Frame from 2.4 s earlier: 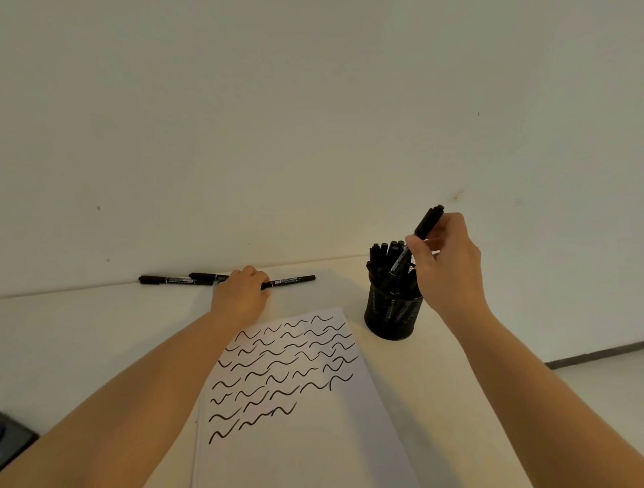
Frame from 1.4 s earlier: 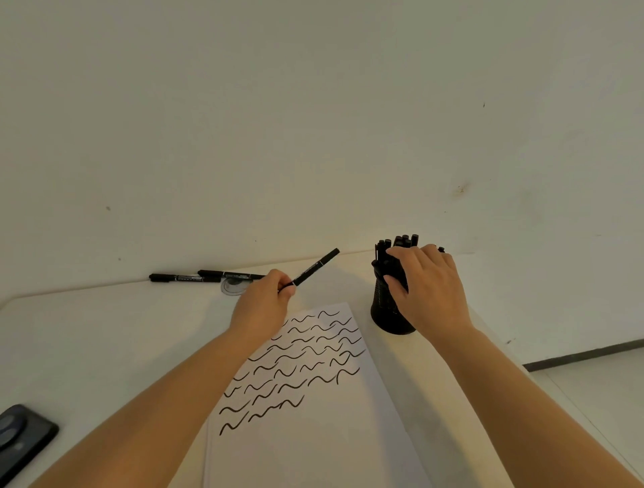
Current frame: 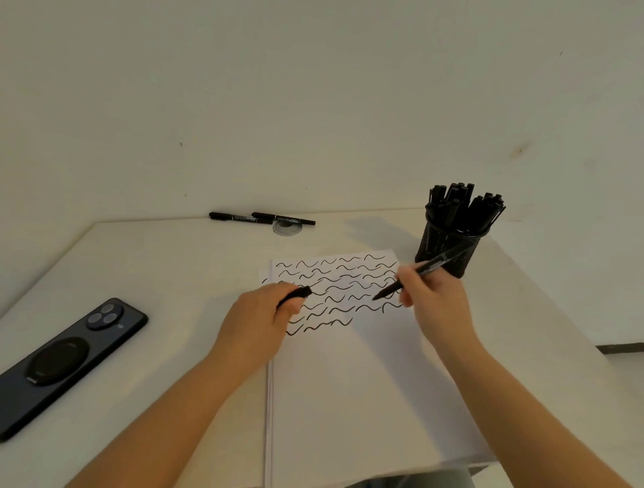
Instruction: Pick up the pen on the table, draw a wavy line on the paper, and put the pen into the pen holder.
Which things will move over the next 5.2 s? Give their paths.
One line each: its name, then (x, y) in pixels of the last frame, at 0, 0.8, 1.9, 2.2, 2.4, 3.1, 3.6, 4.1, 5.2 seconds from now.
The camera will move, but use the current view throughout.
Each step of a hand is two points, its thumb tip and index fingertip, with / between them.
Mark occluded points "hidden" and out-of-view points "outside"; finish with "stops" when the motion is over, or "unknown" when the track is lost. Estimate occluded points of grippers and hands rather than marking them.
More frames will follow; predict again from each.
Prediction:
black marker pen: (421, 272) (427, 287) (376, 304) (368, 307) (366, 309) (361, 307) (345, 296) (440, 208) hidden
black marker pen: (284, 218) (284, 218) (284, 218) (284, 218) (284, 218) (284, 218) (284, 218) (284, 218) (309, 213)
left hand: (297, 293)/(304, 293) (307, 302)/(315, 302) (330, 318)/(340, 310) (334, 319)/(337, 322) (330, 315)/(336, 321) (321, 306)/(331, 305) (320, 279)/(325, 285) (321, 235)/(323, 228) (325, 208)/(323, 207)
right hand: (400, 266)/(398, 282) (404, 284)/(400, 294) (385, 294)/(360, 300) (373, 302)/(372, 307) (370, 308)/(369, 311) (360, 313)/(359, 307) (344, 301)/(340, 293) (430, 202)/(437, 196) (454, 208)/(455, 189)

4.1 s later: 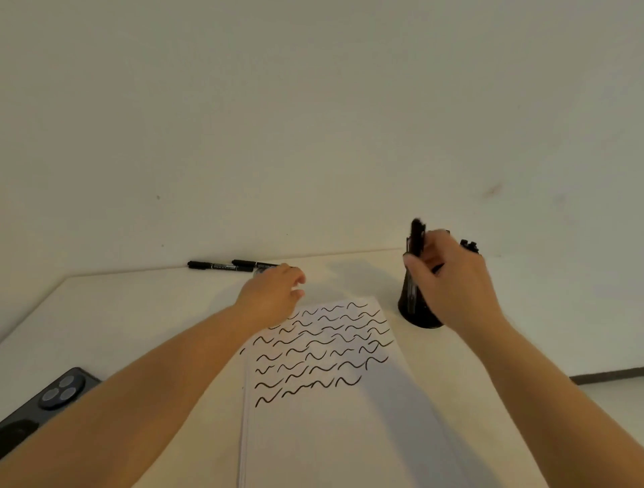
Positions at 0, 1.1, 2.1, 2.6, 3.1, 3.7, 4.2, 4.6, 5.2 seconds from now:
black marker pen: (262, 266) (289, 261) (317, 366) (368, 363) (449, 334) (409, 357) (446, 348) (409, 336) (370, 356)
left hand: (301, 285)/(303, 277) (305, 255)/(304, 253) (311, 312)/(321, 310) (330, 379)/(338, 400) (293, 368)/(294, 373) (301, 370)/(300, 371) (302, 375)/(301, 375) (304, 375)/(307, 376) (309, 381)/(310, 389)
right hand: (405, 255)/(411, 249) (431, 257)/(430, 238) (306, 375)/(320, 395) (341, 358)/(328, 375) (419, 330)/(414, 338) (386, 363)/(383, 365) (418, 343)/(416, 345) (401, 317)/(382, 327) (366, 342)/(367, 351)

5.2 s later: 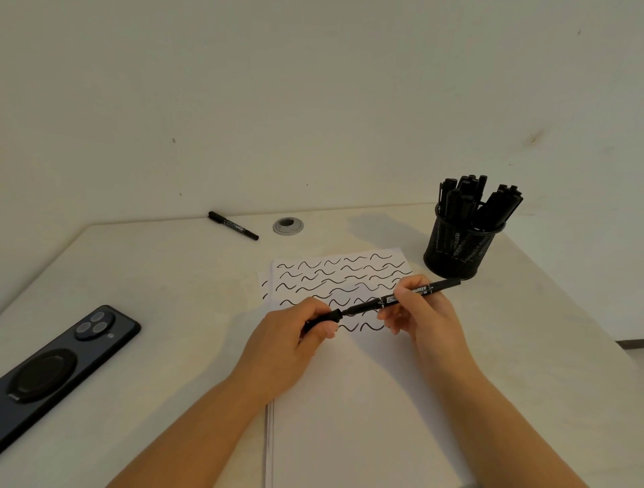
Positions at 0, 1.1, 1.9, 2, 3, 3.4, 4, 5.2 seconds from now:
black marker pen: (401, 298) (375, 308) (389, 250) (416, 219) (480, 197) (516, 183) (492, 216) hidden
black marker pen: (233, 225) (233, 225) (233, 225) (233, 225) (295, 216) (319, 232) (362, 239) (496, 272)
left hand: (335, 323)/(337, 330) (339, 316)/(338, 329) (313, 229)/(323, 227) (275, 225)/(286, 222) (294, 215)/(298, 214) (315, 231)/(315, 235) (351, 250)/(356, 252) (325, 293)/(336, 320)
right hand: (393, 288)/(396, 295) (362, 309)/(370, 310) (381, 254)/(383, 246) (406, 221)/(406, 214) (474, 194)/(510, 136) (516, 180)/(566, 121) (475, 225)/(487, 186) (463, 268)/(458, 286)

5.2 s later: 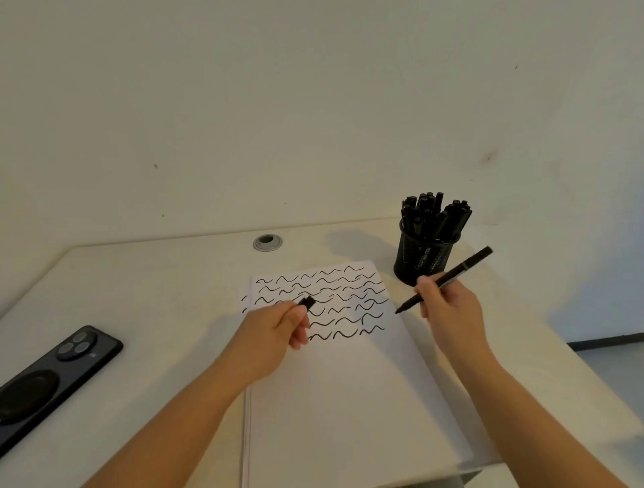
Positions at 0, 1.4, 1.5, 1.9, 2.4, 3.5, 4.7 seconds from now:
black marker pen: (445, 280) (385, 291) (382, 292) (358, 304) (345, 310) (378, 275) (500, 199)
left hand: (298, 305)/(308, 329) (316, 319)/(316, 311) (317, 321)/(318, 312) (321, 327)/(324, 316) (314, 316)/(319, 330) (365, 260)/(358, 267) (447, 260)/(409, 227)
right hand: (421, 277)/(417, 293) (382, 284)/(377, 291) (380, 287)/(380, 293) (363, 297)/(364, 302) (341, 314)/(345, 317) (359, 295)/(360, 279) (472, 197)/(489, 196)

